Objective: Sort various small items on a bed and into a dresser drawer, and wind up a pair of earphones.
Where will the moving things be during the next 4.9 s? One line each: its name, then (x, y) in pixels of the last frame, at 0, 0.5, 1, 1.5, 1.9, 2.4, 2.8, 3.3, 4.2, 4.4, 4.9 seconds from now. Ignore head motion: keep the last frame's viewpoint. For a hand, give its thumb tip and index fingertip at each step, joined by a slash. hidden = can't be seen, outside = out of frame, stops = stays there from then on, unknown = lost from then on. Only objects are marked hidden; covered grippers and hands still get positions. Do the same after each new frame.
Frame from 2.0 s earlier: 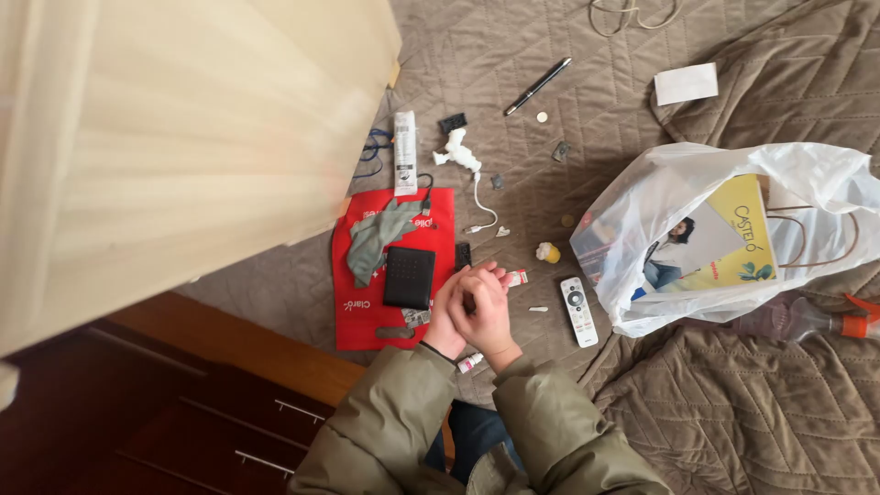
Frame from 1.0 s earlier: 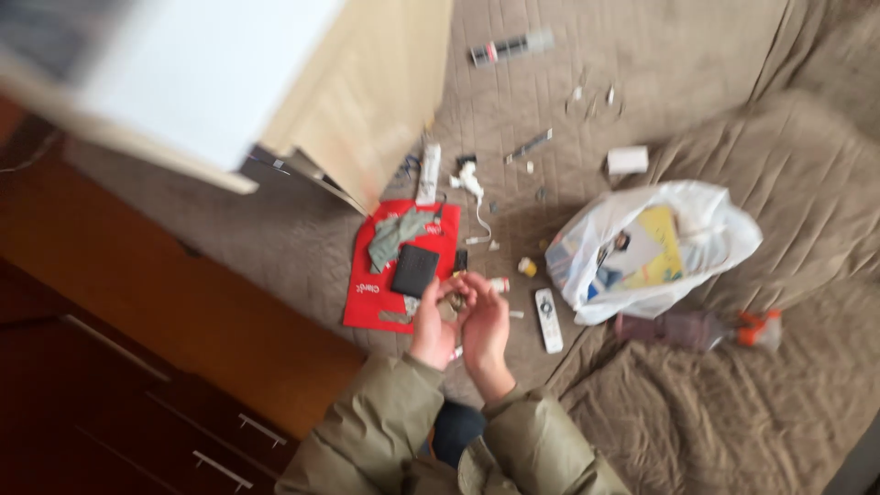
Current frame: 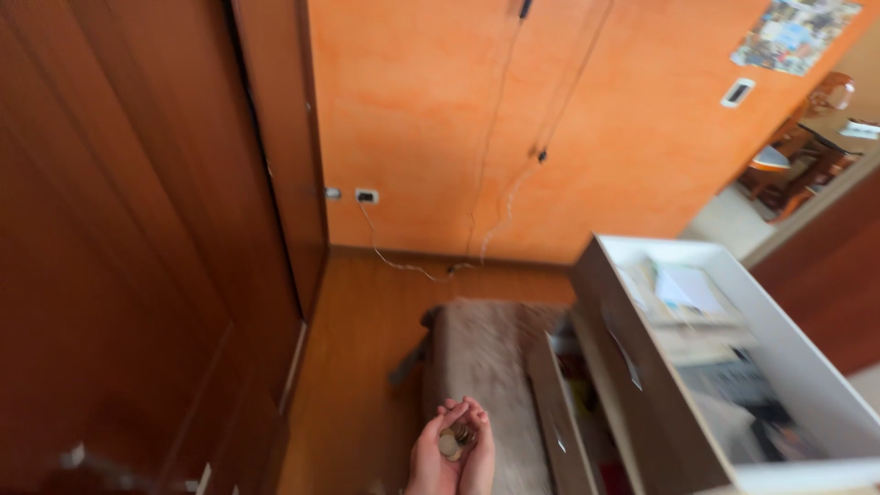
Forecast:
handful of coins: (455, 440) (422, 320) (506, 251) (575, 244) (640, 248) (742, 253) (791, 256) (850, 265) outside outside outside
left hand: (449, 411)/(462, 405) (414, 301)/(427, 298) (502, 236)/(509, 234) (574, 238)/(588, 241) (646, 242)/(658, 248) (749, 250)/(763, 254) (797, 255)/(810, 258) (861, 275)/(866, 277) outside outside outside
right hand: (480, 412)/(466, 397) (440, 304)/(432, 295) (521, 243)/(518, 236) (585, 240)/(589, 233) (653, 245)/(661, 240) (759, 249)/(780, 250) (805, 253)/(819, 250) (868, 258)/outside outside outside outside

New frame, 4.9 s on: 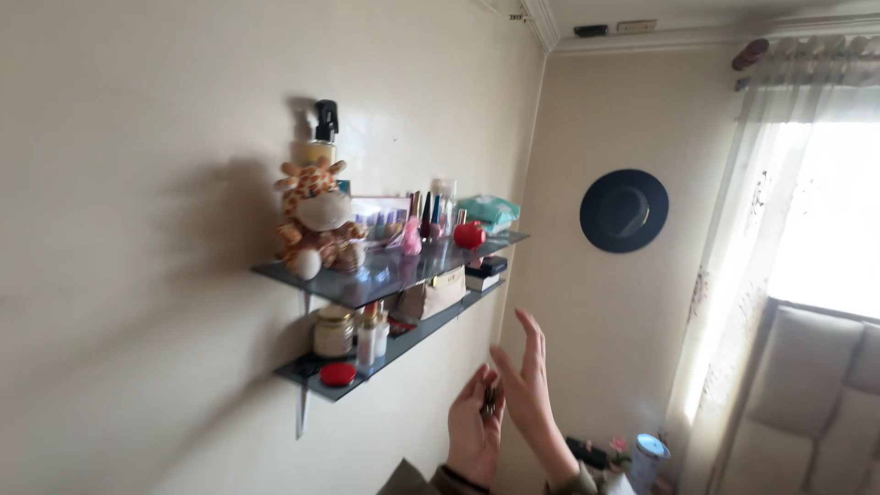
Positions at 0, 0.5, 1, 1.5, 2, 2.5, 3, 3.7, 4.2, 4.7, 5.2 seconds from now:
handful of coins: (490, 400) (478, 324) (471, 345) (487, 395) hidden hidden hidden hidden hidden hidden hidden
small round red pot: (469, 235) (469, 235) (465, 226) (532, 339) (559, 489) outside outside outside (560, 494) stops
left hand: (478, 387)/(486, 370) (465, 311)/(474, 299) (459, 328)/(472, 314) (479, 376)/(488, 357) (554, 433)/(573, 424) (573, 466)/(594, 444) (560, 447)/(577, 429) (552, 449)/(568, 427) (552, 448)/(569, 426) (552, 455)/(565, 420) (549, 466)/(574, 458)
right hand: (497, 347)/(519, 311) (471, 241)/(502, 223) (453, 235)/(473, 226) (527, 364)/(539, 332) outside/(553, 474) outside/(560, 494) outside/(561, 493) outside/(559, 494) outside/(554, 489) stops

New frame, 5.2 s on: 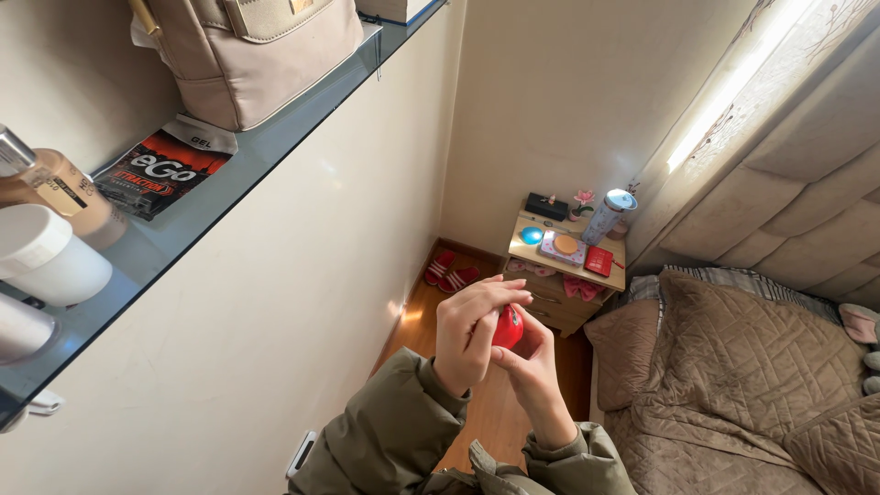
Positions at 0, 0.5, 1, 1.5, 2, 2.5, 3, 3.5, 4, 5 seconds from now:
small round red pot: (507, 327) (495, 325) (486, 319) (415, 224) outside outside outside outside hidden hidden
left hand: (490, 308)/(524, 296) (470, 295)/(493, 257) (455, 284)/(488, 259) (400, 213)/(374, 160) (297, 67)/(320, 8) (299, 90)/(327, 53) (324, 112)/(351, 66) (398, 215)/(423, 144) (628, 456)/(682, 396) unknown
right hand: (491, 351)/(493, 303) (488, 357)/(493, 291) (487, 346)/(490, 293) (428, 238)/(439, 189) outside outside outside (483, 167)/(484, 126) (696, 465)/(706, 420) unknown

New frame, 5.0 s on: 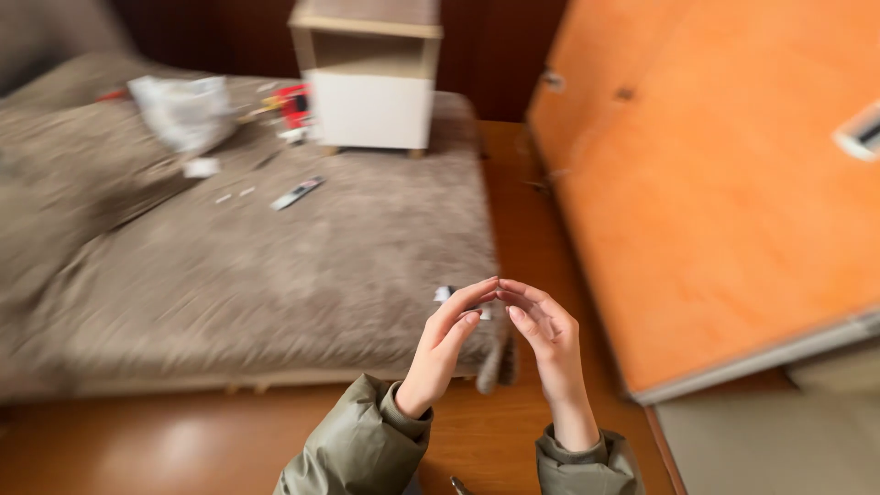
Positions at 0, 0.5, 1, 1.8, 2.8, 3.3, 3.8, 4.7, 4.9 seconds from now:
left hand: (475, 317)/(495, 283) (636, 222)/(658, 205) (626, 126)/(641, 116) (614, 30)/(607, 16) outside outside outside outside outside
right hand: (513, 310)/(506, 285) (672, 233)/(667, 217) (652, 137)/(647, 129) (638, 21)/(631, 12) outside outside outside outside outside

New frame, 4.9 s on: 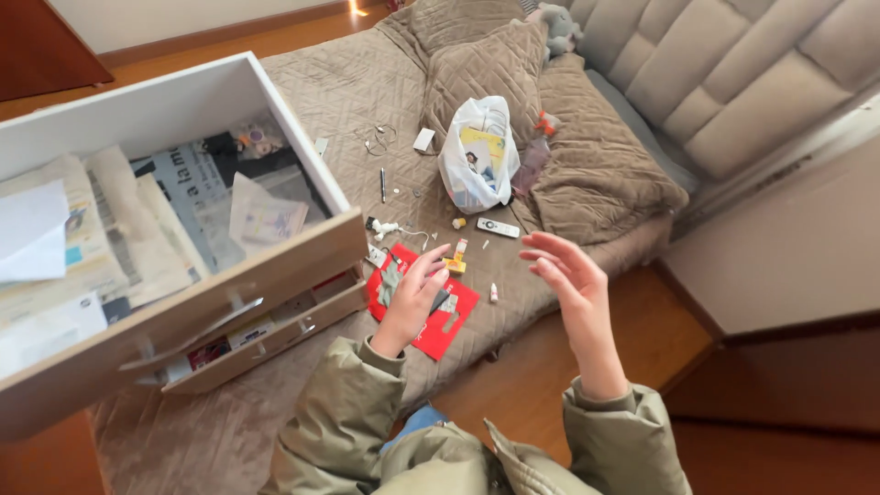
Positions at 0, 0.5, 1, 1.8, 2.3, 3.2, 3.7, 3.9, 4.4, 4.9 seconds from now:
small yellow, red and white packet: (461, 249) (461, 249) (461, 249) (461, 249) (461, 249) (443, 245) (446, 249) (444, 248) (430, 256) hidden
left hand: (442, 273)/(447, 249) (432, 196)/(430, 179) (434, 169)/(424, 159) (421, 241)/(414, 235) (419, 255)/(414, 251) (437, 269)/(433, 267) (439, 273)/(438, 272) (440, 274)/(425, 270) (428, 283)/(423, 282) (423, 258)/(424, 254)
right hand: (542, 264)/(535, 236) (516, 158)/(508, 139) (492, 112)/(479, 94) (445, 191)/(433, 184) (431, 240)/(420, 233) (441, 251)/(440, 246) (440, 254)/(442, 249) (440, 256)/(438, 247) (435, 262)/(430, 261) (436, 268)/(431, 270)

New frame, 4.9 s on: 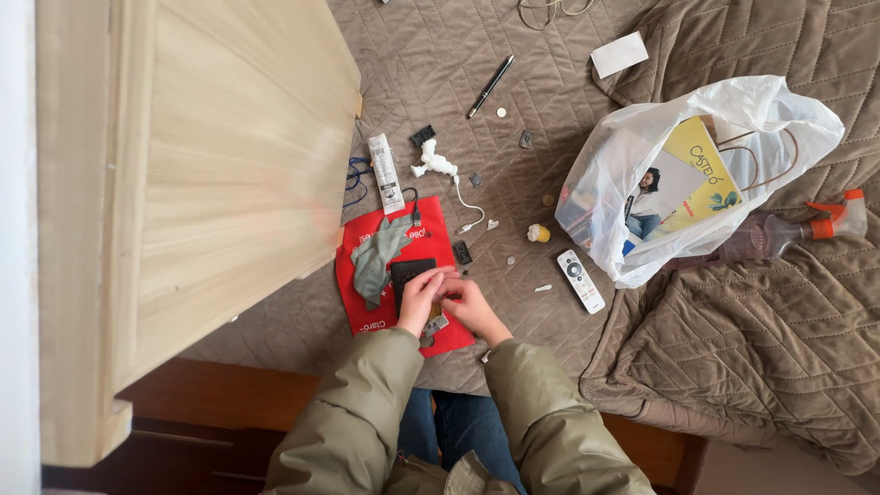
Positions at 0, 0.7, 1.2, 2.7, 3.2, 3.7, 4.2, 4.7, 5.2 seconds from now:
black and blue cable bundle: (357, 176) (357, 198) (382, 215) (461, 344) (353, 388) hidden hidden outside outside
short white cable: (472, 208) (462, 218) (466, 240) (484, 257) (247, 249) hidden hidden outside hidden
left hand: (440, 274)/(448, 267) (430, 235)/(412, 226) (448, 298)/(456, 291) (406, 344)/(402, 344) outside unknown
right hand: (443, 301)/(436, 296) (464, 253)/(466, 235) (444, 263)/(447, 254) (496, 327)/(483, 297) (416, 282)/(423, 311) unknown

